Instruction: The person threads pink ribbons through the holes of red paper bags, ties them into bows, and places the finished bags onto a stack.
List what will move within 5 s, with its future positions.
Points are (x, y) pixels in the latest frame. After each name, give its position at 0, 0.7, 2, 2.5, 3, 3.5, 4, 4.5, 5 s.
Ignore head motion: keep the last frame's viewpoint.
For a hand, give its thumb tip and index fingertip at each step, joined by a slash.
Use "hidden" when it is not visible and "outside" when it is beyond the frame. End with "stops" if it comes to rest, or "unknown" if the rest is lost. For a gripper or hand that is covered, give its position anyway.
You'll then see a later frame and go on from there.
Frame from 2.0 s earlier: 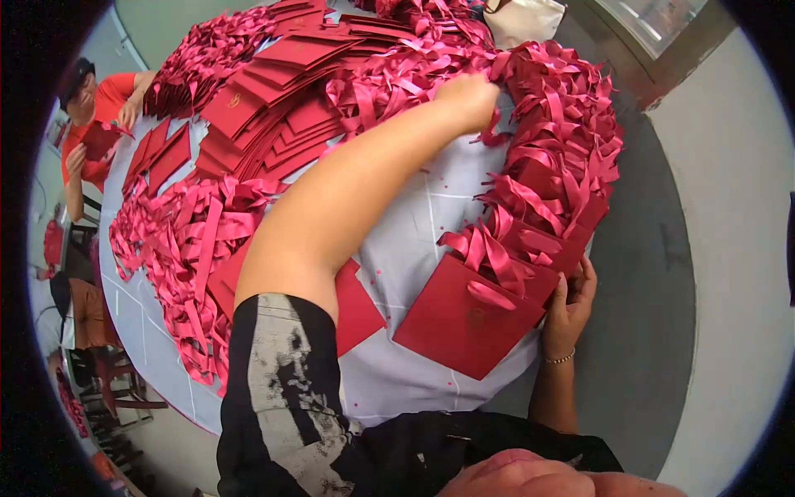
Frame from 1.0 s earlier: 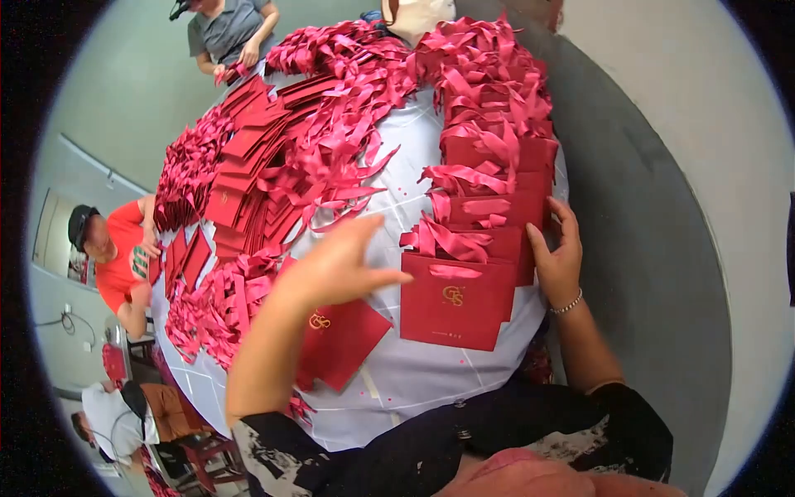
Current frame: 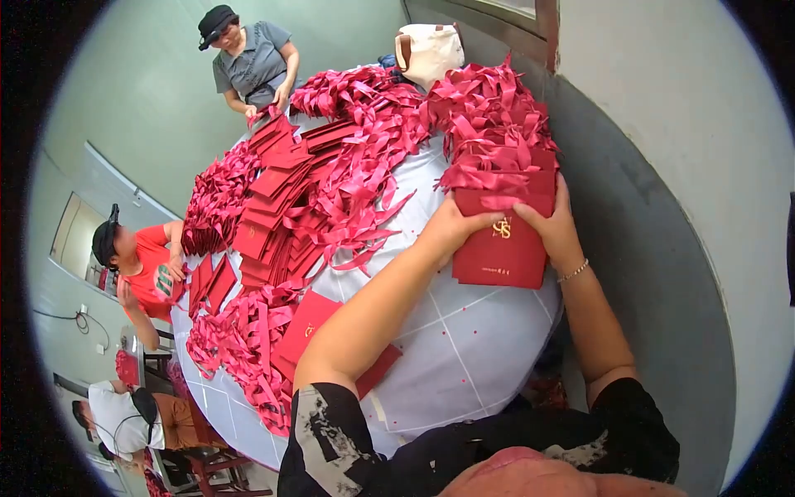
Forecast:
stack of red paper bags with pink ribbon bows: (499, 211) (472, 162) (450, 146) (432, 131) (419, 121) (411, 137) (409, 140) (414, 150) (414, 150)
flat red paper bag with gold logo: (375, 363) (375, 363) (375, 363) (375, 363) (375, 363) (375, 363) (375, 363) (375, 363) (357, 349)
left hand: (503, 220)/(490, 185) (465, 160)/(456, 137) (490, 173)/(424, 118) (458, 155)/(420, 108) (471, 158)/(413, 112) (449, 177)/(379, 137) (450, 180)/(377, 147) (323, 307)/(317, 286) (341, 372)/(301, 345)
right hand: (515, 207)/(551, 171) (476, 157)/(509, 123) (504, 156)/(526, 138) (519, 157)/(523, 150) (560, 159)/(562, 159) (527, 161)/(532, 158) (525, 166)/(526, 159) (524, 158)/(526, 137) (341, 337)/(310, 313)

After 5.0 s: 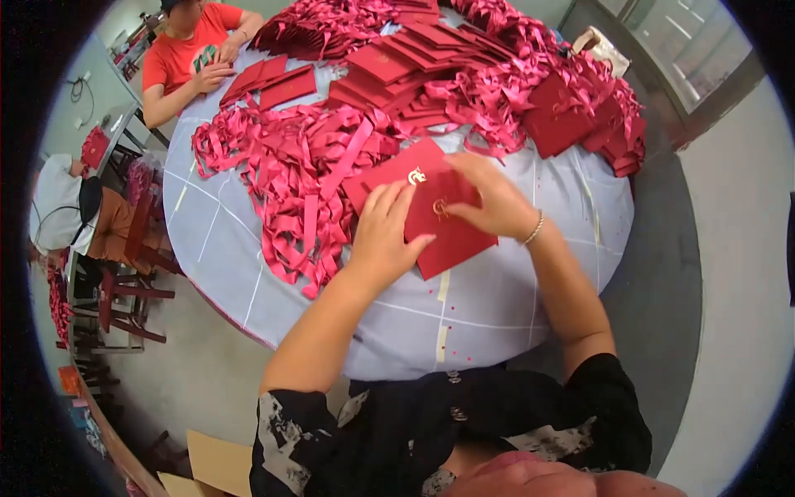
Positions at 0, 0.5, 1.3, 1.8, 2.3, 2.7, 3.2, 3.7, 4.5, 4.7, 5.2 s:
flat red paper bag with gold logo: (450, 226) (456, 245) (455, 262) (462, 261) (458, 262) (459, 261) (456, 264) stops
pink satin ribbon: hidden hidden (492, 150) (496, 156) (465, 178) (449, 192) (453, 194) (456, 195) (462, 195) stops
left hand: (429, 238)/(413, 186) (429, 248)/(421, 196) (431, 246)/(424, 221) (430, 247)/(424, 220) (423, 251)/(422, 220) (432, 251)/(422, 216) (425, 235)/(419, 227) (423, 237)/(425, 227) (422, 243)/(415, 217) (422, 242)/(416, 217) (425, 246)/(424, 222)
right hand: (457, 204)/(452, 162) (443, 228)/(439, 200) (506, 167)/(500, 158) (505, 166)/(502, 153) (448, 228)/(447, 225) (444, 221)/(432, 201) (444, 235)/(441, 218) (444, 230)/(439, 220) (441, 236)/(437, 232) (439, 234)/(443, 236) (437, 238)/(447, 244)

